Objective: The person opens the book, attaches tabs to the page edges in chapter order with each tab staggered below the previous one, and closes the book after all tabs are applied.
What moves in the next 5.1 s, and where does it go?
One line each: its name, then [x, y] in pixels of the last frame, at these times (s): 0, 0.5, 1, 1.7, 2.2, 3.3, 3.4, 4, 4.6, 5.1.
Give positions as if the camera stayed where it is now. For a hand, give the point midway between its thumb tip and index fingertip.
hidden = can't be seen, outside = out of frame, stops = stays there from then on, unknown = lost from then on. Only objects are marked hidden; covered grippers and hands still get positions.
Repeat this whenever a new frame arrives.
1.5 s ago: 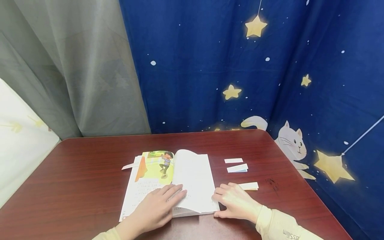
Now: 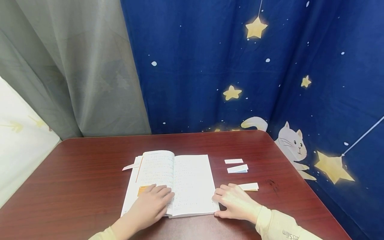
left hand: [166, 200] [181, 209] [180, 208] [178, 205] [175, 200] [155, 189] [153, 189] [154, 197] [158, 201] [156, 200]
right hand: [213, 209] [213, 209] [213, 209] [213, 210] [213, 209] [213, 209] [213, 209] [213, 209] [212, 207] [189, 174]

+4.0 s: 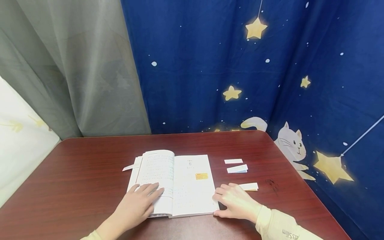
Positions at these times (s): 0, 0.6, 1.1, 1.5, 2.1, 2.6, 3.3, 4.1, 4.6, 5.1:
left hand: [154, 196] [158, 200] [156, 199] [153, 200] [146, 196] stops
right hand: [213, 208] [211, 206] [189, 173] [172, 166] [165, 171] [164, 174] [165, 183] [164, 194] [165, 199] [165, 201]

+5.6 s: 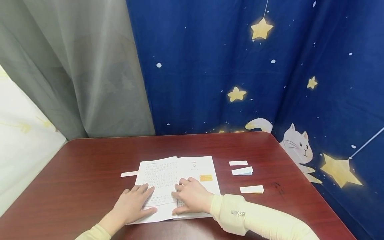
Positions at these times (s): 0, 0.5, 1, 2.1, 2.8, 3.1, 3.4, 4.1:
left hand: [152, 199] [152, 200] [152, 199] [155, 186] [196, 172] [216, 168] [228, 166] [231, 171]
right hand: [169, 206] [169, 209] [169, 210] [192, 186] [241, 159] [246, 164] [245, 168] [244, 173]

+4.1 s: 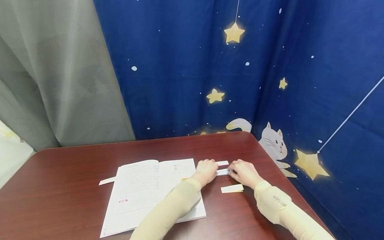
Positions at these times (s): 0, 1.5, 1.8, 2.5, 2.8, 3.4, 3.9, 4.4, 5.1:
pad of blue sticky tabs: [224, 172] [224, 172] [223, 172] [212, 168] [202, 170] [184, 176] stops
left hand: [212, 172] [210, 175] [210, 174] [198, 170] [188, 172] [172, 181] stops
right hand: [225, 173] [225, 174] [224, 173] [214, 170] [204, 172] [189, 179] stops

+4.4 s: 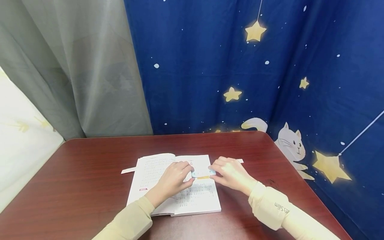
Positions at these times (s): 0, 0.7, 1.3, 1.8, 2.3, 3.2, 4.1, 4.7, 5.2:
pad of blue sticky tabs: [203, 172] [203, 172] [203, 173] [203, 174] [207, 171] [230, 167] [242, 169] [243, 170] [236, 172]
single blue sticky tab: hidden hidden hidden [204, 172] [210, 168] [233, 160] [245, 158] stops
left hand: [190, 176] [190, 175] [189, 174] [190, 175] [193, 173] [214, 167] [227, 169] stops
right hand: [206, 175] [207, 173] [208, 172] [210, 174] [218, 170] [240, 162] [252, 162] stops

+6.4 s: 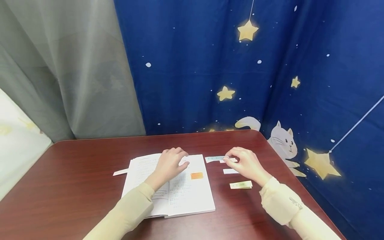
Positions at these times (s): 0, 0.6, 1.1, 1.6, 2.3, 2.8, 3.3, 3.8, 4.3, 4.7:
single blue sticky tab: [216, 159] [209, 162] [208, 164] [209, 166] [211, 167] stops
left hand: [185, 160] [188, 164] [193, 165] [195, 167] [198, 172] [198, 175] stops
right hand: [221, 160] [213, 163] [213, 166] [213, 167] [216, 168] stops

